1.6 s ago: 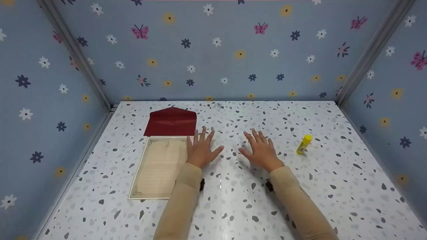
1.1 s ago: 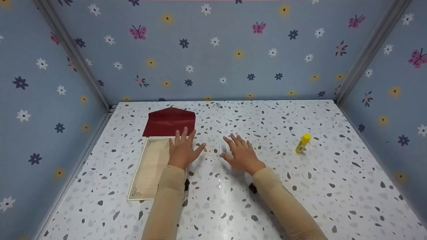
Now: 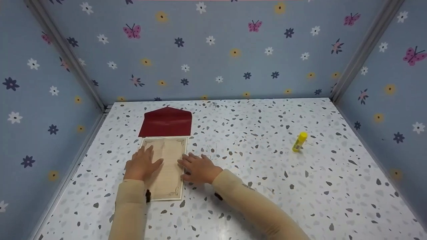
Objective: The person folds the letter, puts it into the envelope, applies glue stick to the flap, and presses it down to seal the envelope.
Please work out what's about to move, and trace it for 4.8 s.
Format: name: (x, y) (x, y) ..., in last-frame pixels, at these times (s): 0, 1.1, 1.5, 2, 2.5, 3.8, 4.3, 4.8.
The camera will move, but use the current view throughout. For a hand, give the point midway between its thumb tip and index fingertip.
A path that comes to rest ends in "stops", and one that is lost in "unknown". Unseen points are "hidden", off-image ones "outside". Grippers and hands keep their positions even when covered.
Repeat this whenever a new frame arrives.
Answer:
cream letter paper: (158, 167) (160, 168) (163, 168) (173, 168) (183, 168) (218, 162) (227, 161) (233, 159)
left hand: (153, 149) (153, 157) (154, 159) (162, 160) (169, 163) (202, 159) (211, 157) (216, 156)

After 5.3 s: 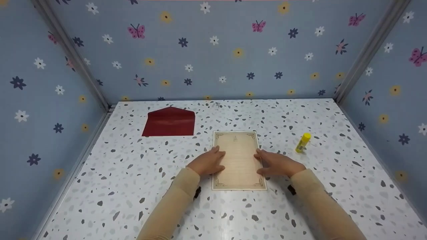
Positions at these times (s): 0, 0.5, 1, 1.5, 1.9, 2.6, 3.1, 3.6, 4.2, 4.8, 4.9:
cream letter paper: (237, 159) (237, 159) (237, 159) (237, 159) (238, 159) (237, 157) (238, 157) (238, 162) (239, 169) stops

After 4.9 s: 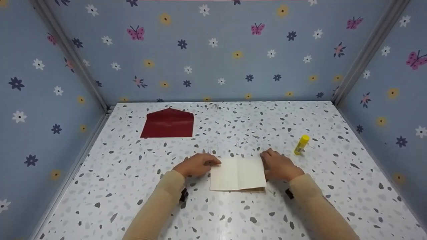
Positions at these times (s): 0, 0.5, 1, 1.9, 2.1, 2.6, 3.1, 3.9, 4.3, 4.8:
left hand: (211, 162) (218, 168) (218, 168) (219, 168) (220, 168) (223, 169) (222, 167) (218, 167) stops
right hand: (255, 161) (255, 160) (257, 158) (237, 159) (235, 159) (234, 159) (234, 159) (243, 160) (247, 161) (248, 161)

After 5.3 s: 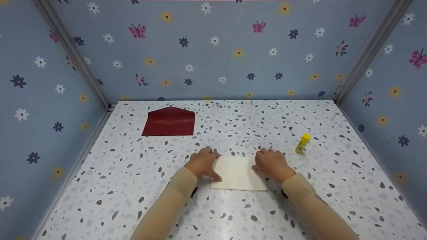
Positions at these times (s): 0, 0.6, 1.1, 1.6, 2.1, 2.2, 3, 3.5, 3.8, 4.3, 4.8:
cream letter paper: (238, 173) (239, 173) (239, 173) (238, 173) (239, 173) (239, 173) (238, 171) (238, 170) (237, 168) (235, 163) (235, 165)
left hand: (216, 164) (216, 163) (215, 163) (216, 163) (217, 163) (217, 163) (214, 157) (216, 161) (216, 157) (213, 145) (215, 142)
right hand: (251, 161) (251, 162) (251, 161) (250, 161) (250, 161) (250, 161) (251, 161) (251, 161) (251, 160) (249, 154) (243, 151)

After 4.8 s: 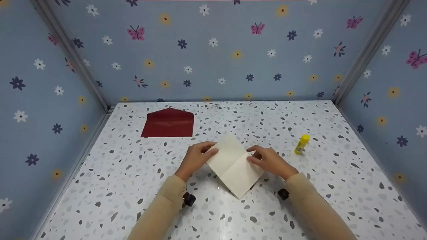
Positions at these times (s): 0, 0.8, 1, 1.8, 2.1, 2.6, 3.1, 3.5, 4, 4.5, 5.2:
cream letter paper: (234, 166) (232, 167) (233, 160) (234, 154) (234, 153) (235, 152) (235, 154) (235, 163) stops

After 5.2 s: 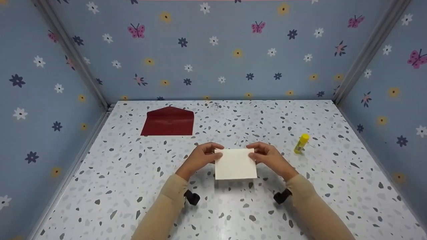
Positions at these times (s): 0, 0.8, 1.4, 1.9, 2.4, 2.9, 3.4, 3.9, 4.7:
cream letter paper: (236, 163) (233, 166) (234, 166) (233, 166) (232, 166) (233, 165) (232, 164) (233, 153) (230, 145)
left hand: (218, 148) (225, 148) (227, 148) (227, 149) (222, 148) (219, 147) (214, 148) (220, 152) (220, 149)
right hand: (243, 148) (241, 149) (235, 149) (234, 150) (237, 149) (241, 149) (244, 148) (248, 142) (246, 145)

